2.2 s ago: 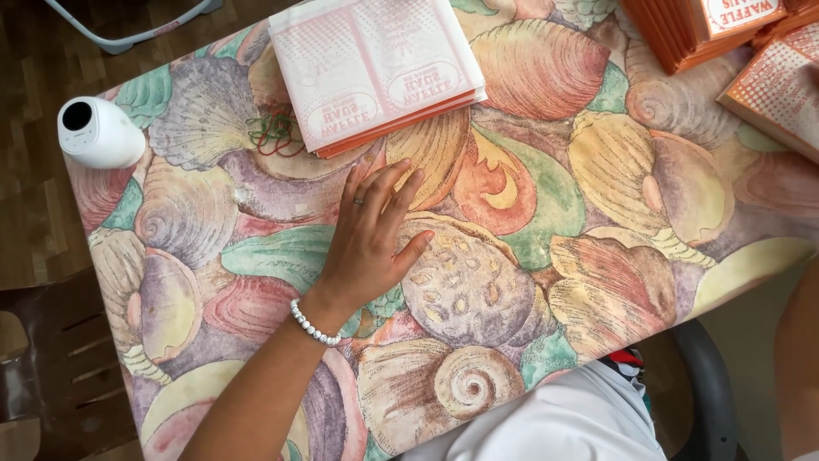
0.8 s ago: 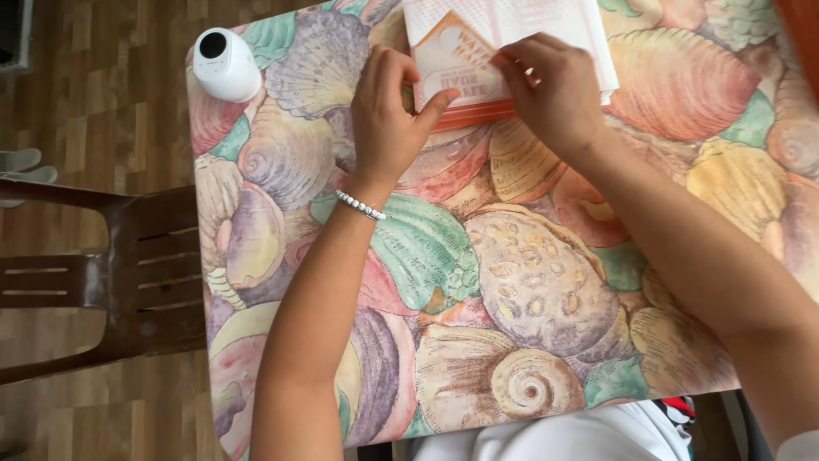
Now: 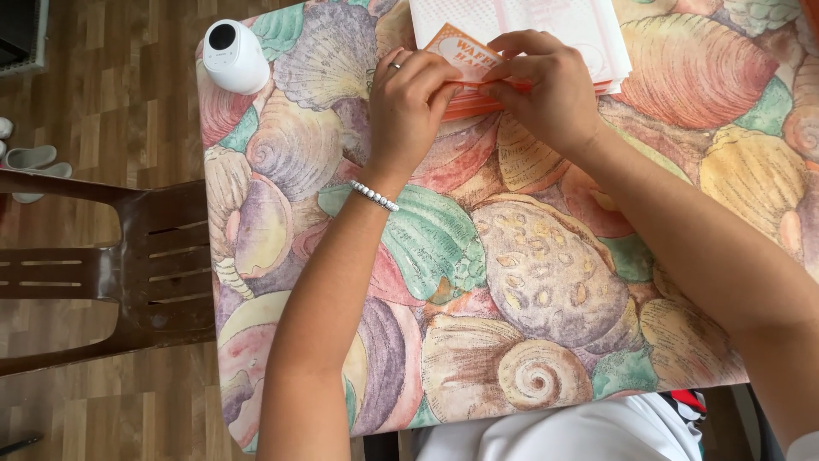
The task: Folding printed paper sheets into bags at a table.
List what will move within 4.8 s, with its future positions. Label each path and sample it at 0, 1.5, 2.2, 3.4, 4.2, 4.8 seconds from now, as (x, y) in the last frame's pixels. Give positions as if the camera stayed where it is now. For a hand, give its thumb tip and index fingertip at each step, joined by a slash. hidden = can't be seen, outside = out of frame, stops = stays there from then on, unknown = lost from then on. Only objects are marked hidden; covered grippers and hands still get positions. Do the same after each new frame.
left hand: (461, 84)/(459, 75) (462, 80)/(455, 82) (457, 75)/(458, 68) (451, 66)/(451, 64) (449, 60)/(449, 61) (470, 96)/(471, 76)
right hand: (494, 83)/(489, 76) (491, 63)/(496, 60) (489, 78)/(486, 73) (483, 71)/(493, 79) (500, 77)/(485, 21) (494, 77)/(478, 62)

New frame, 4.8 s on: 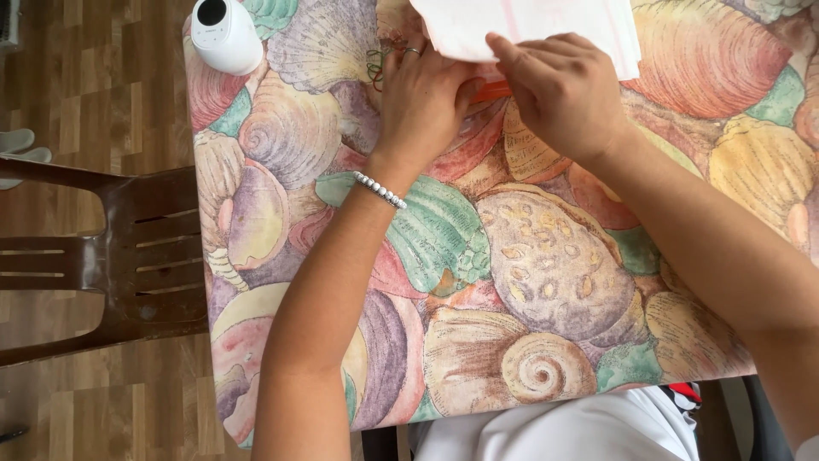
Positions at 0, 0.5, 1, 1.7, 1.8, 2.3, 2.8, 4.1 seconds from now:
white and orange printed waffle paper sheet: (518, 15) (504, 49) (507, 44) (601, 77) (605, 78) (609, 91) (604, 85) (609, 82)
left hand: (477, 80)/(479, 58) (399, 13)/(409, 10) (417, 35)/(418, 37) (485, 87)/(487, 102) (483, 91)/(489, 95) (490, 103)/(487, 100) (489, 108)/(485, 102) (487, 112)/(476, 70)

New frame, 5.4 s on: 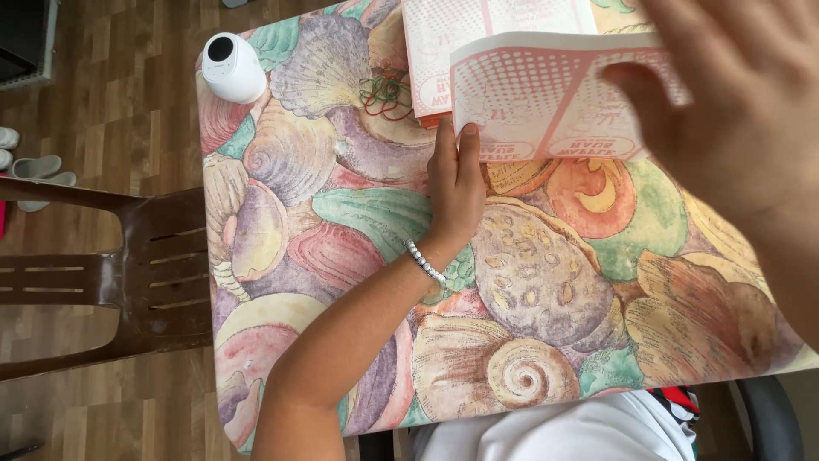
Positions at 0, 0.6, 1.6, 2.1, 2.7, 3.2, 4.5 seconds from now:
white and orange printed waffle paper sheet: (569, 96) (599, 200) (580, 252) (578, 250) (578, 253) stops
left hand: (469, 127)/(478, 117) (504, 231)/(497, 260) (483, 180)/(491, 181) (468, 184)/(491, 186) (505, 189)/(487, 200) (506, 195)/(484, 209) (507, 220)/(521, 185)
right hand: (606, 69)/outside (595, 105)/(594, 119) (551, 183)/(539, 170) (584, 175)/(554, 181) (586, 200)/(548, 188) (586, 199)/(535, 188) (584, 199)/(566, 189)

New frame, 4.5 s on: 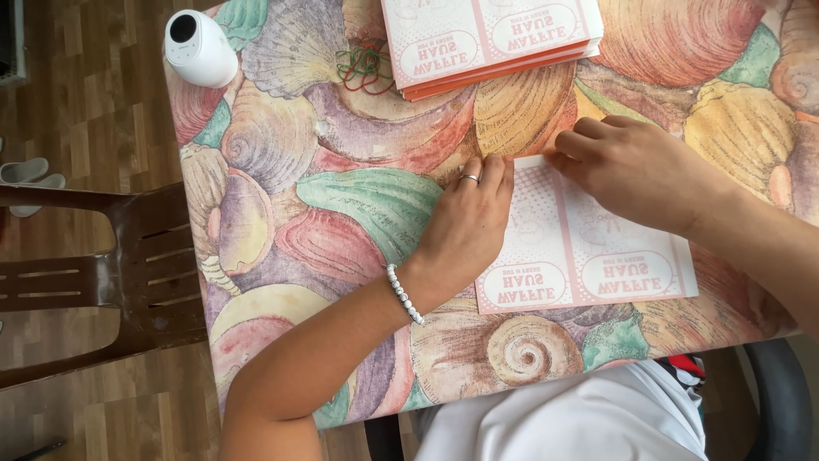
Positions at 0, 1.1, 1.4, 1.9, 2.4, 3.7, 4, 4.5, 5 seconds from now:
white and orange printed waffle paper sheet: (576, 228) (572, 228) (573, 230) (570, 230) (572, 228) (568, 228) (569, 226) (594, 217) (597, 136)
left hand: (495, 196)/(507, 158) (524, 197)/(529, 163) (527, 181)/(560, 152) (535, 184)/(551, 154) (536, 181)/(562, 157) (482, 180)/(492, 177) (574, 195)/(567, 136) (586, 181)/(569, 171) (506, 179)/(507, 150)
right hand: (575, 169)/(556, 159) (623, 160)/(584, 151) (622, 157)/(582, 150) (644, 159)/(616, 148) (639, 155)/(666, 168) (649, 152)/(635, 148) (659, 145)/(652, 154) (751, 86)/(738, 78) (787, 40)/outside

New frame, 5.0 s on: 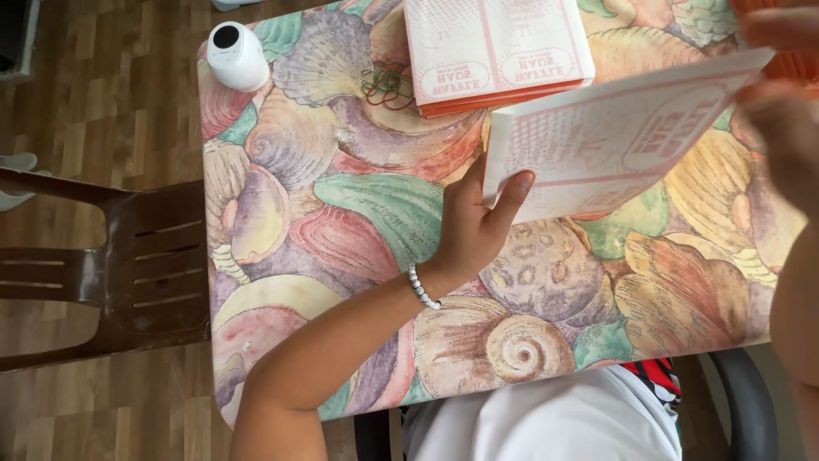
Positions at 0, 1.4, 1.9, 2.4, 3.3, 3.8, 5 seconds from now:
white and orange printed waffle paper sheet: (601, 147) (555, 249) (557, 250) (557, 250) (556, 251) (557, 249) (562, 255)
left hand: (524, 179)/(523, 157) (483, 225)/(469, 183) (483, 226)/(468, 184) (484, 221)/(471, 181) (482, 223)/(469, 179) (483, 222)/(469, 183) (488, 227)/(500, 179)
right hand: (749, 81)/(749, 23) (483, 172)/(480, 165) (486, 181)/(485, 177) (499, 191)/(514, 194) (497, 193)/(497, 192) (503, 193)/(492, 188) (610, 182)/(601, 191)

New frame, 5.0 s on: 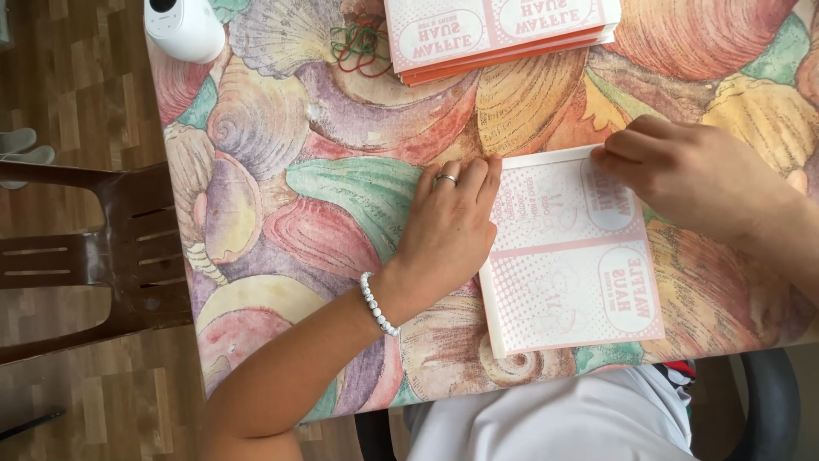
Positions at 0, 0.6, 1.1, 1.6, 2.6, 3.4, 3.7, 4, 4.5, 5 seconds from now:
white and orange printed waffle paper sheet: (569, 246) (573, 245) (572, 244) (568, 247) (572, 209) (601, 182) (600, 175) (557, 180) (587, 159) (595, 168)
left hand: (483, 214)/(496, 159) (489, 197)/(519, 155) (494, 198)/(527, 155) (492, 197)/(521, 157) (493, 137)/(481, 139) (489, 142)/(495, 124) (494, 140)/(486, 132) (497, 139)/(500, 120) (529, 182)/(513, 135) (520, 180)/(515, 155)
right hand: (633, 155)/(621, 165) (639, 158)/(561, 148) (624, 161)/(566, 149) (655, 134)/(635, 124) (668, 133)/(662, 36) (669, 147)/(659, 141) (680, 135)/(661, 141) (651, 227)/(631, 71) (572, 165)/(596, 90) (576, 170)/(602, 134)

